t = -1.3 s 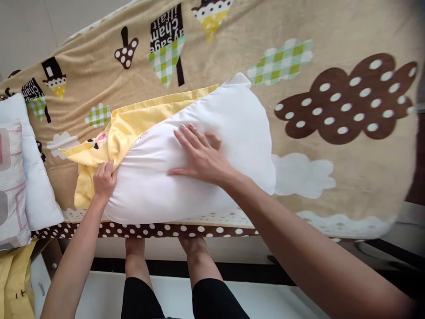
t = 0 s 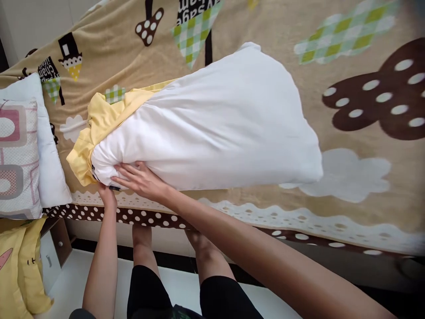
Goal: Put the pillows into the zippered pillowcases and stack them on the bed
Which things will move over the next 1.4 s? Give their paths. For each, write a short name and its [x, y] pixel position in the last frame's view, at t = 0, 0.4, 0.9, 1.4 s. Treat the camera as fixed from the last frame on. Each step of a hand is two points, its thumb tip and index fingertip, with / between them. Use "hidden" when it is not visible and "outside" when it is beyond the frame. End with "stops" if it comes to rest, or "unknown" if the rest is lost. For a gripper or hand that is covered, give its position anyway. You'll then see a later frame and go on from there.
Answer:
white pillow: [212, 128] [228, 120] [231, 112] [223, 121]
yellow zippered pillowcase: [110, 120] [93, 117] [82, 130] [89, 130]
left hand: [108, 178]/[103, 170] [97, 172]/[99, 172] [103, 159]/[104, 160] [101, 194]/[105, 197]
right hand: [130, 180]/[113, 177] [115, 156]/[99, 160] [114, 144]/[95, 146] [121, 151]/[104, 155]

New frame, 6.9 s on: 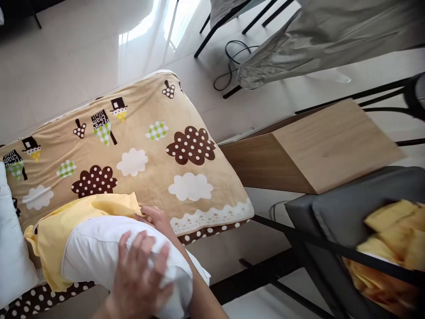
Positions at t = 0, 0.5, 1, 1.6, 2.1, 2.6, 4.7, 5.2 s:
white pillow: [123, 257] hidden hidden hidden outside hidden outside outside
yellow zippered pillowcase: [76, 217] [140, 222] hidden outside [138, 302] outside [82, 283] [95, 263]
right hand: [136, 214]/[148, 222] [197, 243]/[208, 259] unknown

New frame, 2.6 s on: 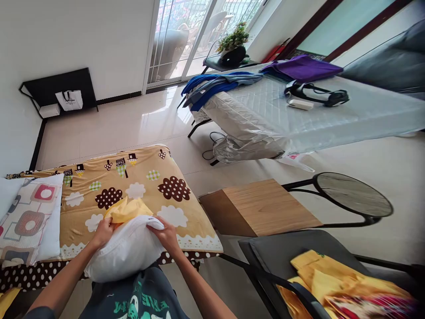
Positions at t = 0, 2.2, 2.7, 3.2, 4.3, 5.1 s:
white pillow: [129, 250] [132, 255] [134, 258] [136, 259] [131, 246] [130, 238]
yellow zippered pillowcase: [127, 210] [107, 227] [111, 229] [115, 230] [113, 220] [112, 211]
left hand: [119, 225]/[117, 230] [112, 248]/[114, 252] unknown
right hand: [149, 229]/[150, 226] [123, 260]/[119, 245] [131, 255]/[127, 245] [129, 248]/[128, 246] [119, 234]/[117, 231] [109, 227]/[114, 223]

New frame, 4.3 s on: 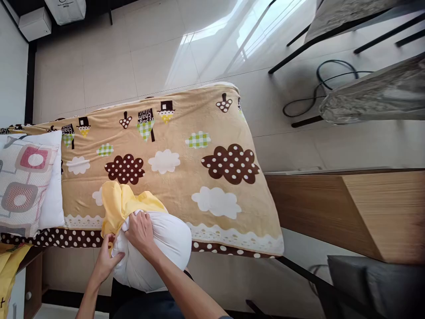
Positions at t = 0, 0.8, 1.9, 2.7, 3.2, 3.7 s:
white pillow: [153, 250] [151, 239] [151, 256] [143, 248] [134, 234] [131, 232]
yellow zippered pillowcase: [125, 202] [124, 193] [141, 202] [138, 200] [133, 189] [131, 189]
left hand: [122, 252]/[117, 239] [113, 224]/[116, 225] [119, 217]/[123, 217] [118, 208]/[119, 209] [111, 199]/[114, 201] [105, 189]/[105, 192]
right hand: [133, 227]/[130, 221] [118, 218]/[126, 211] [141, 259]/[138, 231] [128, 239]/[127, 222] [115, 216]/[117, 209] [122, 242]/[125, 207]

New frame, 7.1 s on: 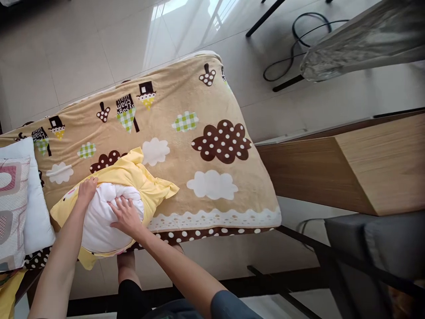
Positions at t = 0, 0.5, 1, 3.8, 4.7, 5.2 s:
white pillow: [112, 217] [118, 224] [118, 223] [144, 234] [132, 215] [128, 210]
yellow zippered pillowcase: [116, 177] [120, 183] [122, 183] [143, 208] [130, 194] [129, 188]
left hand: [94, 183]/[97, 183] [101, 197]/[103, 195] [98, 203]/[103, 206] [89, 198]/[88, 199] [88, 223]/[90, 224] [59, 234]/[57, 233]
right hand: [109, 226]/[107, 202] [111, 220]/[113, 205] [107, 212]/[106, 202] [190, 182]/[188, 182] [183, 201]/[181, 203] [213, 196]/[214, 203]

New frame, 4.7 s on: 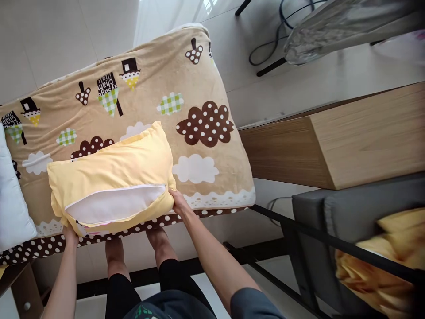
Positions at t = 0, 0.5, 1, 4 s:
white pillow: [114, 202] [108, 197] [116, 216] [104, 209]
yellow zippered pillowcase: [113, 182] [109, 175] [115, 196] [127, 191]
left hand: [70, 214]/[72, 215] [36, 227]/[36, 227] [59, 234]/[56, 237] [152, 163]/[155, 159]
right hand: [164, 184]/[163, 186] [191, 176]/[192, 183] [181, 196]/[185, 205] [166, 145]/[155, 139]

